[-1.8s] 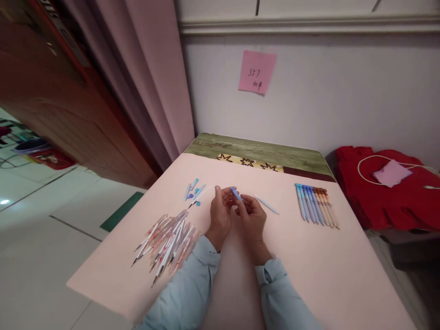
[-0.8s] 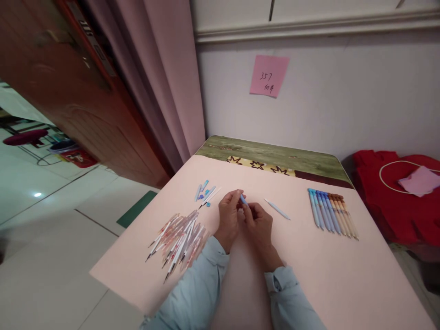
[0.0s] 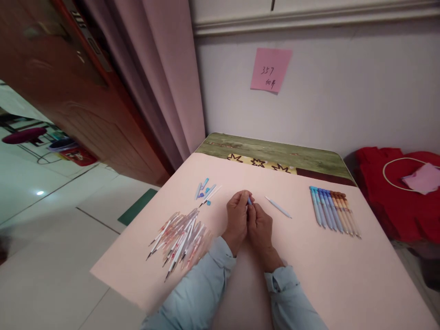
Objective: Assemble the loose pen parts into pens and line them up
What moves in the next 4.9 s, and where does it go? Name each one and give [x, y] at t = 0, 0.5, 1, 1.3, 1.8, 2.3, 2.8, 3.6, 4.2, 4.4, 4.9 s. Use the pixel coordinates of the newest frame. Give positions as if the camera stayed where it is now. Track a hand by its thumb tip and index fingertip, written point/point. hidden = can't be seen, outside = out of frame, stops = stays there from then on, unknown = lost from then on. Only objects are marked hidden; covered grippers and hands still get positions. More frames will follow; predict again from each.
blue pen upper barrel: [249, 201] [248, 197] [245, 196] [244, 196] [246, 196] [251, 191] [251, 198] [265, 194] [273, 197] [272, 200] [269, 204]
left hand: [250, 193]/[251, 199] [242, 188]/[249, 189] [243, 189]/[246, 188] [245, 189]/[246, 189] [244, 186]/[247, 190] [227, 185]/[245, 187] [242, 199]/[235, 195] [237, 284]/[244, 267] [222, 304]/[228, 290] [222, 306]/[229, 291] [223, 308]/[230, 293]
right hand: [252, 206]/[246, 213] [253, 203]/[247, 214] [248, 202]/[247, 209] [247, 203]/[245, 208] [249, 203]/[244, 205] [256, 201]/[251, 205] [257, 200]/[257, 197] [270, 200]/[268, 196] [277, 197]/[267, 206] [282, 198]/[269, 214] [280, 201]/[270, 219]

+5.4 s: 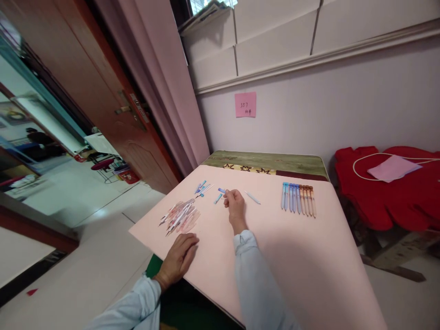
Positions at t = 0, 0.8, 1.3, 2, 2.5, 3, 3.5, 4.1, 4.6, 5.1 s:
blue pen upper barrel: [222, 192] [234, 192] [234, 194] [234, 189] [228, 190] [226, 190] [218, 198] [219, 201] [219, 201] [213, 187]
left hand: [194, 248]/[200, 242] [194, 247]/[200, 241] [194, 247]/[199, 241] [232, 193]/[232, 190] [226, 190]/[228, 189] [222, 186]/[223, 189] [214, 196]/[223, 197] [215, 200]/[224, 201] [215, 199]/[225, 200] [214, 185]/[215, 184]
right hand: [228, 190]/[231, 197] [233, 191]/[235, 191] [232, 192]/[235, 193] [238, 184]/[238, 194] [232, 187]/[232, 194] [235, 187]/[237, 190] [222, 189]/[220, 188] [221, 192]/[222, 193] [221, 190]/[223, 193] [229, 193]/[231, 192]

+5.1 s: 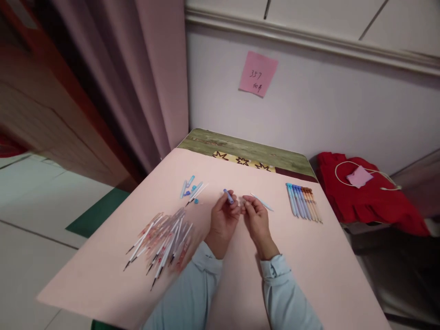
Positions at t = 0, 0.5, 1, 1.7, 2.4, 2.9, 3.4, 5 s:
blue pen upper barrel: [229, 197] [221, 190] [231, 196] [218, 195] [236, 194] [237, 194] [232, 191] [224, 189]
light blue pen lower barrel: [268, 207] [268, 207] [268, 207] [268, 207] hidden hidden hidden [241, 198]
left hand: [231, 193]/[232, 192] [227, 188]/[227, 192] [243, 195]/[240, 199] [230, 191]/[225, 192] [236, 191]/[236, 191] [241, 193]/[239, 198] [229, 189]/[231, 192] [230, 188]/[231, 192]
right hand: [246, 202]/[244, 198] [243, 198]/[242, 198] [243, 199]/[242, 199] [246, 197]/[246, 194] [246, 196]/[244, 194] [244, 197]/[249, 199] [257, 192]/[254, 194] [249, 202]/[245, 200]

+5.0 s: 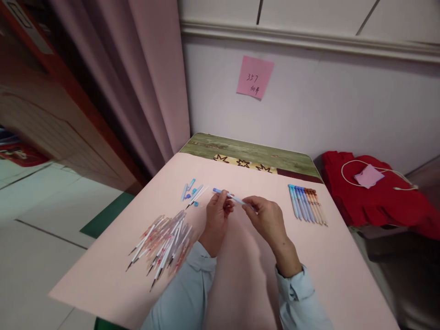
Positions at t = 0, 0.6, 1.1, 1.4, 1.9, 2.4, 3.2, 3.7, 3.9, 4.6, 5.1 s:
light blue pen lower barrel: [239, 201] [238, 199] [240, 201] [242, 201] [253, 204] hidden hidden [253, 202] stops
white pen refill: hidden hidden hidden hidden [232, 201] [235, 205] [236, 199] [246, 207] [247, 209] [250, 203] [251, 204]
left hand: [226, 191]/[229, 196] [229, 191]/[232, 194] [226, 189]/[228, 193] [223, 189]/[225, 192] [219, 189]/[220, 193] [221, 190]/[222, 192] [234, 193]/[234, 197] [211, 188]/[215, 189] [211, 188]/[215, 189] [218, 189]/[220, 191] [219, 188]/[221, 192]
right hand: [246, 205]/[243, 203] [246, 203]/[240, 203] [242, 206]/[241, 202] [244, 204]/[243, 203] [260, 207]/[260, 210] [238, 206]/[236, 204] [240, 200]/[239, 200] [248, 204]/[247, 205] [254, 210]/[255, 214] [256, 213]/[257, 214] [260, 212]/[259, 215]

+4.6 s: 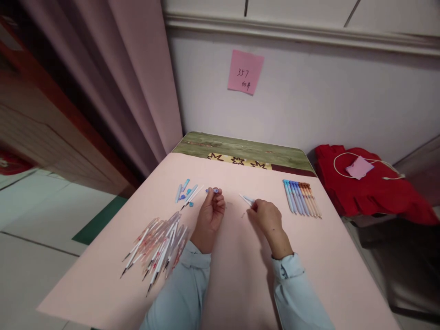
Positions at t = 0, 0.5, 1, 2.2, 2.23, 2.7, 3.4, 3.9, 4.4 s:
light blue pen lower barrel: [249, 199] [249, 199] hidden [254, 196] [253, 196] [255, 194] [256, 194] [252, 195] [252, 197]
white pen refill: [245, 201] [246, 201] [233, 200] [230, 193] [229, 193] [227, 192] [230, 192] stops
right hand: [252, 210]/[252, 211] [256, 209]/[255, 212] [246, 205]/[244, 209] [259, 200]/[258, 199] [259, 200]/[258, 199] [261, 197]/[259, 197] [262, 197]/[260, 198] [257, 198]/[254, 199] [257, 200]/[254, 200]

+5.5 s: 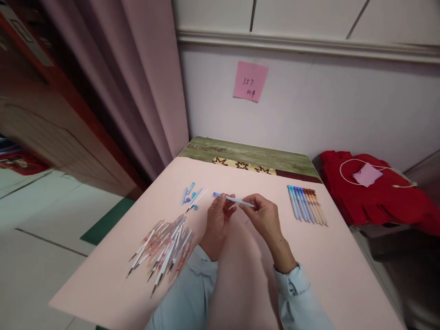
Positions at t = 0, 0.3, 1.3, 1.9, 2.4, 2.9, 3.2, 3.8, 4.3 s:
light blue pen lower barrel: [242, 203] [236, 202] [233, 200] [237, 204] [238, 204] [232, 203] [233, 203] [234, 213] [233, 204]
right hand: [242, 203]/[244, 205] [243, 198]/[242, 215] [238, 202]/[240, 211] [235, 208]/[240, 206] [234, 206]/[238, 207] [236, 203]/[233, 218] [233, 206]/[236, 209] [233, 203]/[228, 214] [232, 208]/[230, 212]

